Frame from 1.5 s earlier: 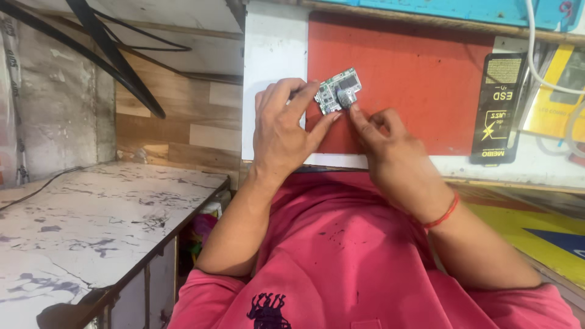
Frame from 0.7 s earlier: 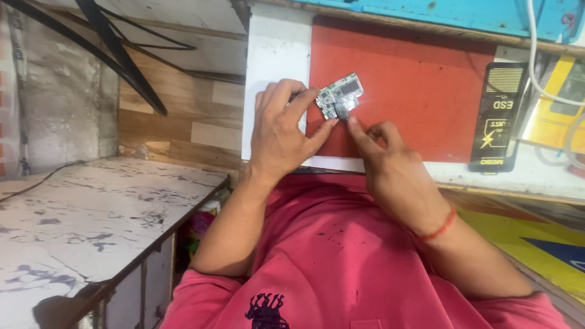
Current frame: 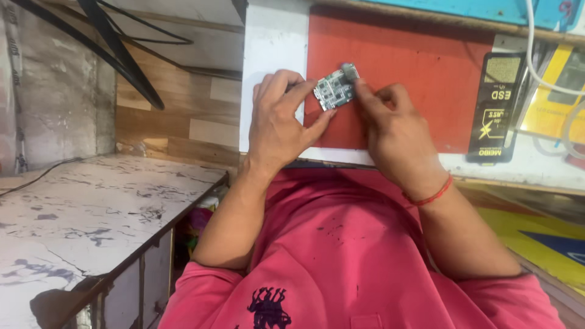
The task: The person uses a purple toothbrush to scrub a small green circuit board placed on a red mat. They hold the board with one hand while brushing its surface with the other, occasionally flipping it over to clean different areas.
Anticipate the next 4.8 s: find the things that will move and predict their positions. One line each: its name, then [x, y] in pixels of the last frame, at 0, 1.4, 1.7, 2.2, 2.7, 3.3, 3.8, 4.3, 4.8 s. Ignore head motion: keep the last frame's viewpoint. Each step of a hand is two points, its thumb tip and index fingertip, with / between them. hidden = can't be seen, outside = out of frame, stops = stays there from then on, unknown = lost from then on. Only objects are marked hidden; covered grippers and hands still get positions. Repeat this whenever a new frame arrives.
purple toothbrush: [353, 77] [332, 96] [351, 69] [346, 75] [337, 89] [348, 69] [348, 73] [344, 67] [357, 77]
left hand: [328, 115]/[315, 88] [327, 115]/[313, 71] [330, 112]/[318, 84] [329, 116]/[315, 92] [330, 117]/[314, 92] [329, 117]/[313, 93] [330, 115]/[312, 82] stops
right hand: [369, 125]/[355, 94] [360, 123]/[337, 95] [371, 115]/[350, 86] [362, 113]/[349, 84] [363, 116]/[347, 90] [367, 111]/[350, 82] [369, 119]/[348, 88] [370, 113]/[351, 80] [375, 118]/[355, 84]

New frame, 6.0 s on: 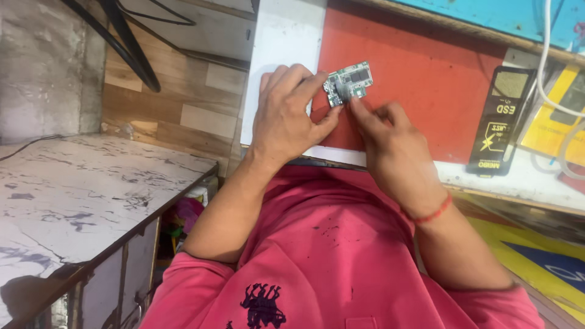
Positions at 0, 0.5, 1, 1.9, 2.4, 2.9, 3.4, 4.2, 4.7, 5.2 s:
purple toothbrush: [345, 94] [346, 81] [369, 74] [348, 85] [362, 73] [368, 69] [361, 81] [333, 93] [338, 107] [340, 98]
left hand: [335, 110]/[327, 78] [338, 107]/[330, 73] [335, 111]/[326, 78] [336, 106]/[326, 76] [336, 104]/[326, 72] [336, 109]/[325, 76] [334, 107]/[322, 78] [330, 112]/[315, 64] [330, 113]/[314, 67] [334, 116]/[321, 70]
right hand: [369, 126]/[352, 96] [371, 123]/[354, 89] [376, 121]/[365, 87] [377, 124]/[361, 88] [381, 118]/[366, 78] [388, 117]/[368, 84] [382, 122]/[367, 90] [376, 119]/[348, 91] [372, 138]/[341, 102] [368, 134]/[344, 103]

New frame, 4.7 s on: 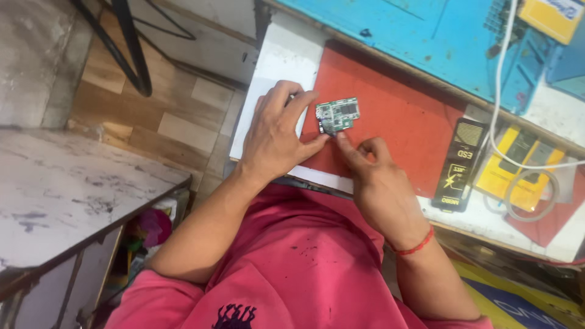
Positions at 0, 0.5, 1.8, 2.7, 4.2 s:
purple toothbrush: [333, 131] [335, 122] [359, 97] [365, 112] [327, 120]
left hand: [323, 135]/[315, 90] [327, 138]/[322, 94] [329, 133]/[325, 102] [334, 131]/[323, 99] [339, 130]/[335, 126]
right hand: [361, 163]/[336, 126] [357, 159]/[339, 127] [367, 150]/[356, 119] [389, 141]/[367, 115] [332, 157]/[346, 116]

